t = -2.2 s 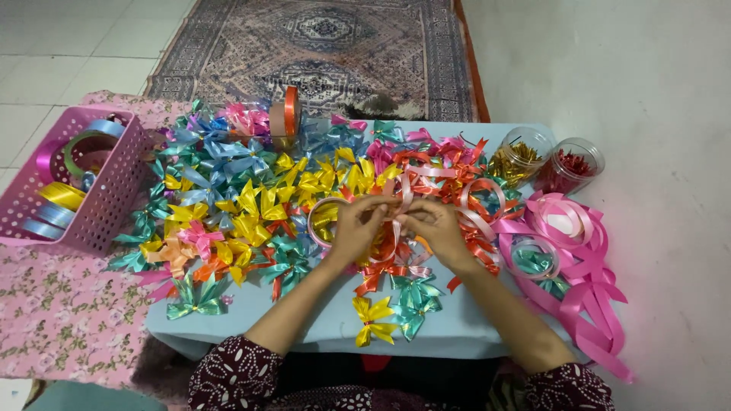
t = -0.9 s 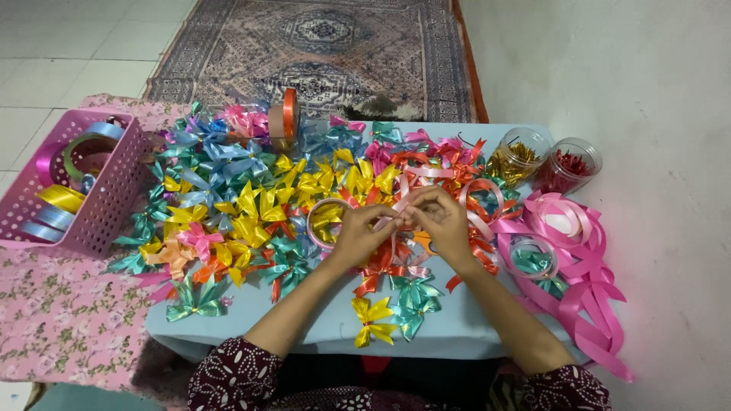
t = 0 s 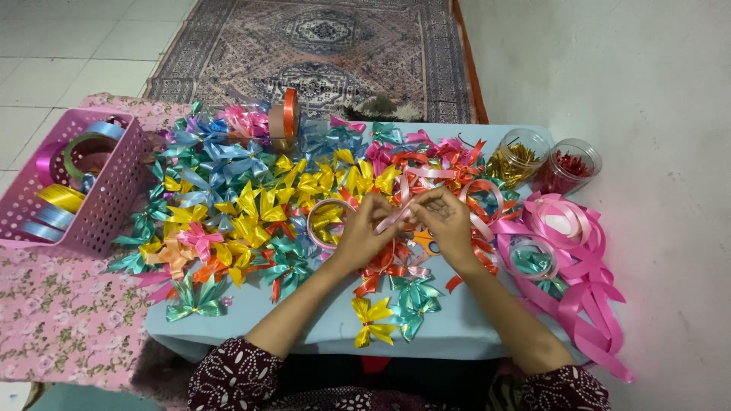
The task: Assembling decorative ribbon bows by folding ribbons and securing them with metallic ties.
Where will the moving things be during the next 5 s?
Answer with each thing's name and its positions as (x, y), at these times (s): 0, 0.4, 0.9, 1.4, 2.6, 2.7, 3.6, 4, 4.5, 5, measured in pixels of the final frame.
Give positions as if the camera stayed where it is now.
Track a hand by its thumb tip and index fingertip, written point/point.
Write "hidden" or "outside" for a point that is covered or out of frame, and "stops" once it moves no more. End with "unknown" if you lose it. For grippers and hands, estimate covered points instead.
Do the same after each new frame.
pale pink ribbon strip: (397, 217) (401, 217) (396, 222) (391, 226) (392, 226) (392, 226) (386, 232) stops
left hand: (401, 224)/(389, 208) (400, 223)/(407, 208) (399, 220)/(399, 216) stops
right hand: (413, 207)/(419, 202) (416, 205)/(421, 200) (410, 209)/(413, 198) (404, 214)/(404, 205) (405, 212)/(405, 207) (405, 213)/(405, 207) (401, 224)/(399, 221) (403, 218)/(400, 214) (401, 220)/(404, 214) (401, 217)/(404, 200)

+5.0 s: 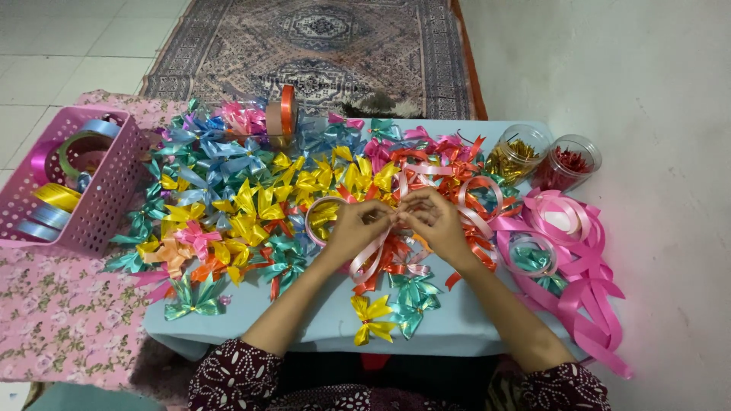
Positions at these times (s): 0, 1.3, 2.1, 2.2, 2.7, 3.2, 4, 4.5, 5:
pale pink ribbon strip: (385, 229) (378, 227) (375, 223) (374, 223) (373, 223) (374, 222) (375, 221) (375, 221) (374, 215)
small orange scissors: (420, 239) (420, 239) (420, 239) (421, 239) (415, 225) (400, 225) (397, 224) (398, 222) (406, 222)
left hand: (393, 221)/(397, 215) (391, 214)/(391, 207) (384, 207)/(383, 199) (384, 206)/(383, 198) (381, 199)/(377, 195) (382, 200)/(380, 195) (380, 200)/(376, 198) (380, 200)/(376, 197) (378, 193)/(374, 189)
right hand: (401, 216)/(403, 198) (425, 234)/(415, 226) (435, 247)/(422, 231) (435, 249)/(425, 234) (429, 239)/(419, 216) (411, 242)/(403, 215) (403, 240)/(397, 213) (407, 237)/(402, 216) (415, 237)/(405, 209)

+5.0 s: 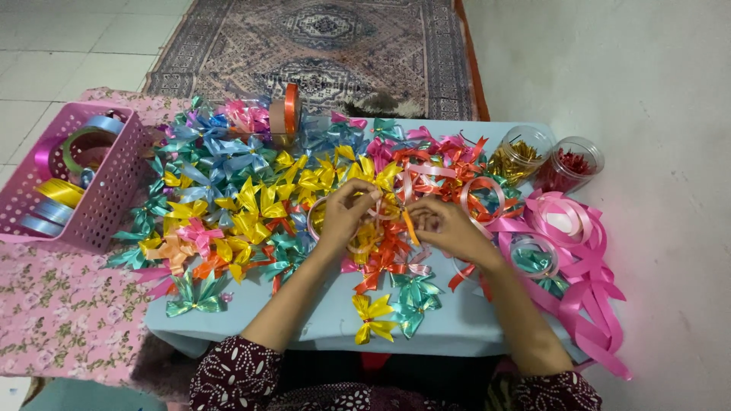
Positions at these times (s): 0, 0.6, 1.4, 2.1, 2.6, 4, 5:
pale pink ribbon strip: (376, 215) (395, 217) (404, 210) (412, 193) (387, 191) (397, 208) (387, 201)
small orange scissors: (408, 221) (421, 242) stops
left hand: (380, 193)/(376, 189) (393, 216)/(393, 209) (387, 208)/(385, 200) (393, 210)/(382, 186) (401, 227)/(400, 215) (389, 209)/(379, 206) (390, 214)/(381, 210)
right hand: (417, 236)/(407, 209) (413, 232)/(404, 220) (421, 206)/(422, 201) (436, 196)/(442, 190) (409, 215)/(412, 202) (413, 208)/(414, 199) (405, 214)/(403, 216)

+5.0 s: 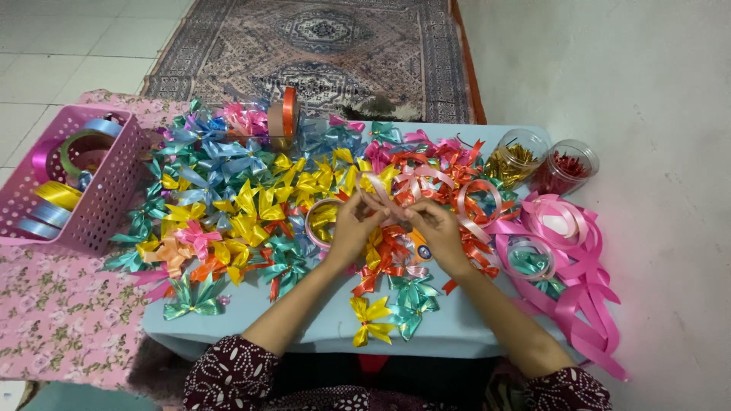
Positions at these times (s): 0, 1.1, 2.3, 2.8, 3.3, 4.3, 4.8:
pale pink ribbon strip: (387, 201) (392, 208) (388, 207) (393, 205) (392, 206) (391, 209) (404, 213)
left hand: (390, 214)/(382, 210) (395, 218)/(389, 202) (397, 220)/(395, 209) (391, 215)/(391, 208) (392, 216)/(394, 210) (397, 223)/(397, 214) (399, 237)/(398, 232)
right hand: (405, 214)/(403, 216) (402, 221)/(403, 206) (402, 216)/(404, 206) (413, 201)/(406, 201) (402, 216)/(401, 208) (401, 219)/(404, 216) (428, 197)/(415, 205)

